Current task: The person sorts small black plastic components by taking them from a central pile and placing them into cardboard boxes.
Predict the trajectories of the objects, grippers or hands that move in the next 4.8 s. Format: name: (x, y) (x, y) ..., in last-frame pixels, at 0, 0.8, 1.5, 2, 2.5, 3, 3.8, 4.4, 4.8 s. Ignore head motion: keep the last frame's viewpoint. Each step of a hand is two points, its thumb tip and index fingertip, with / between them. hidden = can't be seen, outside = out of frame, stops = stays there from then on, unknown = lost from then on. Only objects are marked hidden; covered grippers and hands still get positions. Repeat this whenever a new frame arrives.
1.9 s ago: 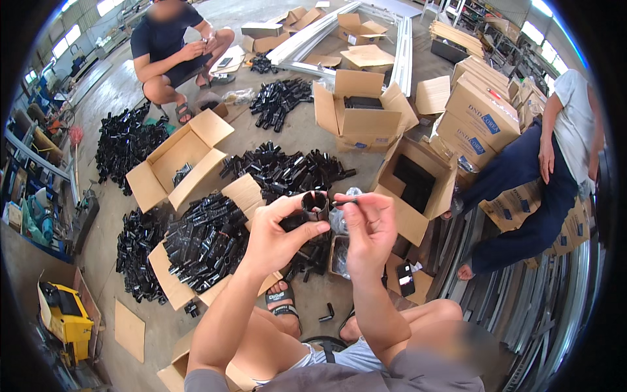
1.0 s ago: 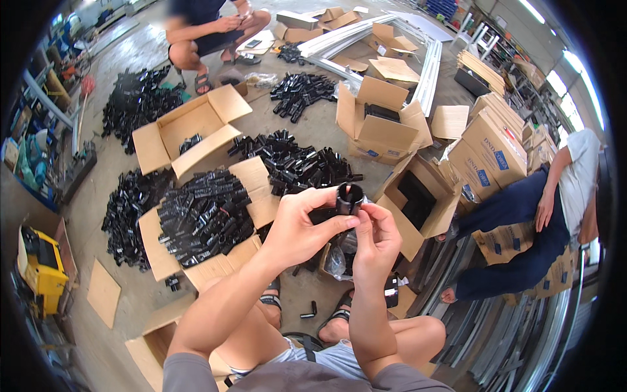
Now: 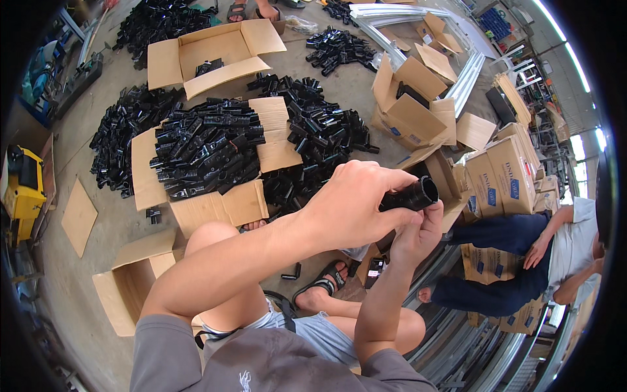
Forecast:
black tubular pipe connector: (409, 196) (414, 206) (405, 200) (404, 202) (389, 195) (383, 193) (376, 165) (389, 170) (409, 176)
left hand: (409, 219)/(410, 184) (402, 222)/(416, 187) (389, 217)/(398, 183) (389, 216)/(396, 188) (383, 213)/(384, 173) (384, 183)/(389, 190) (370, 157)/(377, 168) (385, 162)/(387, 150) (396, 184)/(402, 156)
right hand: (417, 208)/(417, 193) (411, 211)/(410, 191) (397, 210)/(395, 187) (397, 211)/(396, 191) (395, 190)/(384, 188) (404, 181)/(402, 177) (344, 233)/(342, 232) (410, 185)/(410, 174) (410, 193)/(412, 179)

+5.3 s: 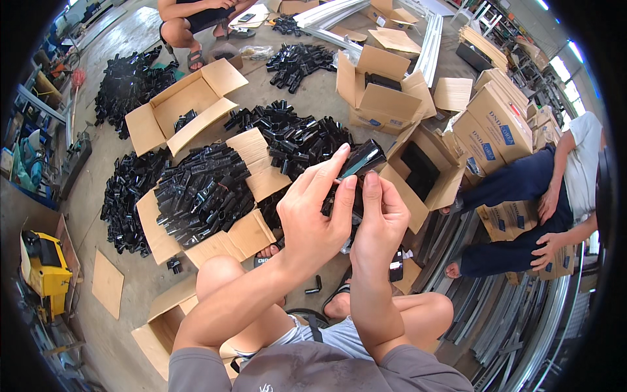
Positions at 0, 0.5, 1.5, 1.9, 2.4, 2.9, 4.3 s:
black tubular pipe connector: (357, 166) (359, 167) (364, 170) stops
right hand: (370, 178)/(361, 174) (373, 179)/(362, 177) (370, 189)/(371, 180) stops

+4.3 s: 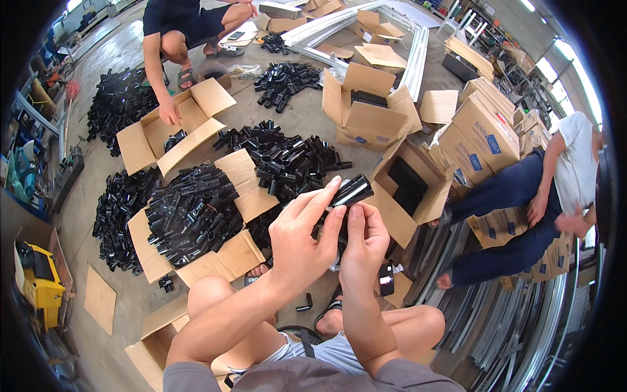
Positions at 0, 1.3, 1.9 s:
black tubular pipe connector: (347, 195) (336, 200) (302, 183)
left hand: (336, 209)/(337, 179) (339, 203)/(325, 168) (293, 169)/(284, 141)
right hand: (355, 209)/(352, 203) (379, 204)/(355, 203) (355, 220)/(362, 219)

